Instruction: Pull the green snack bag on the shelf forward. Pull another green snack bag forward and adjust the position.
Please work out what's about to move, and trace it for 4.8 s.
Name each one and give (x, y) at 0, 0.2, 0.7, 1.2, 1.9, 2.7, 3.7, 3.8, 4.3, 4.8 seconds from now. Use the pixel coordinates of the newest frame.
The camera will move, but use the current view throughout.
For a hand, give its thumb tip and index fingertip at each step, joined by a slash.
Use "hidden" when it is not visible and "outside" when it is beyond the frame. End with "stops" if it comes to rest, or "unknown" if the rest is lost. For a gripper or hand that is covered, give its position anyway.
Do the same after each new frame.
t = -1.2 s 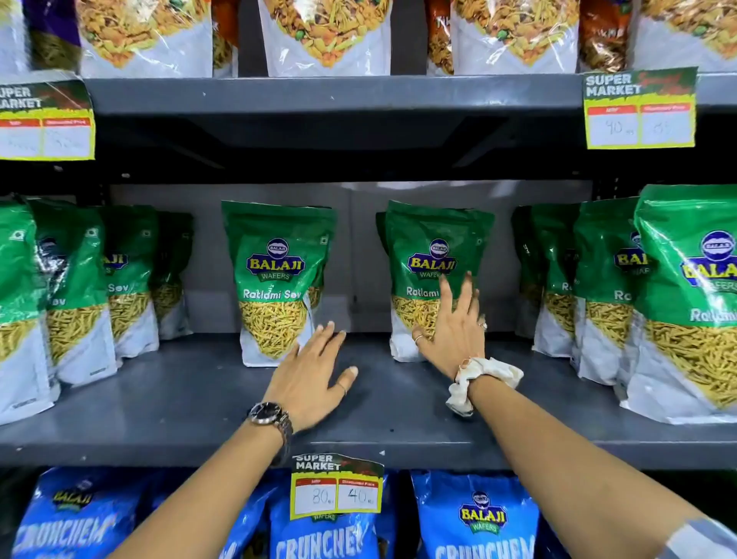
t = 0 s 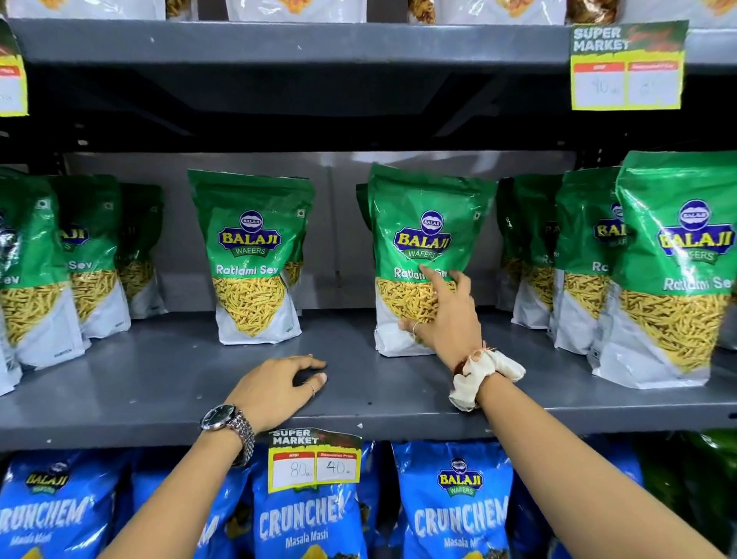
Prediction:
green Balaji Ratlami Sev snack bag: (425, 259) (436, 263) (455, 268) (458, 268) (460, 266) (470, 268) stops
green Balaji Ratlami Sev snack bag: (250, 257) (250, 257) (250, 257) (250, 257) (250, 257) (250, 257) (245, 257) (235, 259) (178, 274) (142, 279)
left hand: (326, 374)/(328, 360) (326, 374)/(327, 360) (325, 375)/(329, 359) (314, 376)/(328, 357) (313, 376)/(326, 356) (124, 383)/(142, 370) (84, 390)/(119, 364) stops
right hand: (402, 323)/(422, 267) (410, 336)/(432, 275) (424, 353)/(449, 284) (427, 357)/(455, 285) (426, 352)/(458, 286) (209, 302)/(239, 261) (207, 321)/(243, 259) (193, 329)/(233, 263) (122, 376)/(161, 283) (73, 387)/(130, 313)

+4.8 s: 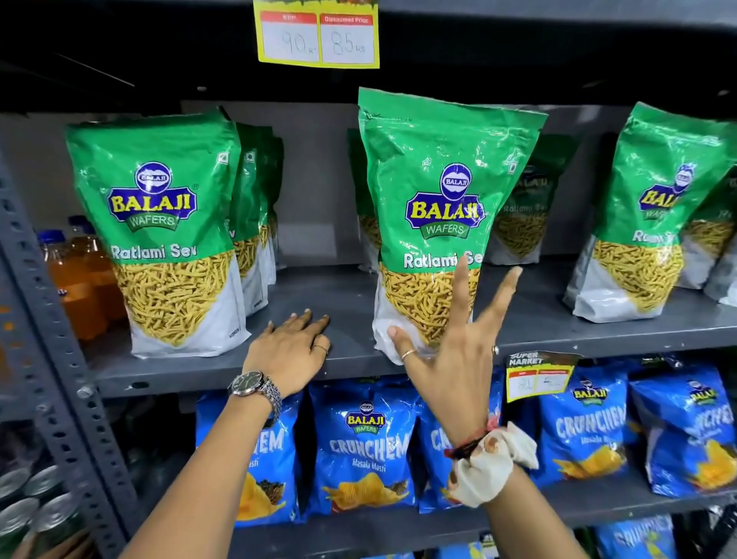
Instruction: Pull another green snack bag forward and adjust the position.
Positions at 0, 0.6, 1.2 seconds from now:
right hand: (388, 322)/(462, 255) (385, 335)/(428, 286) (379, 321)/(421, 274)

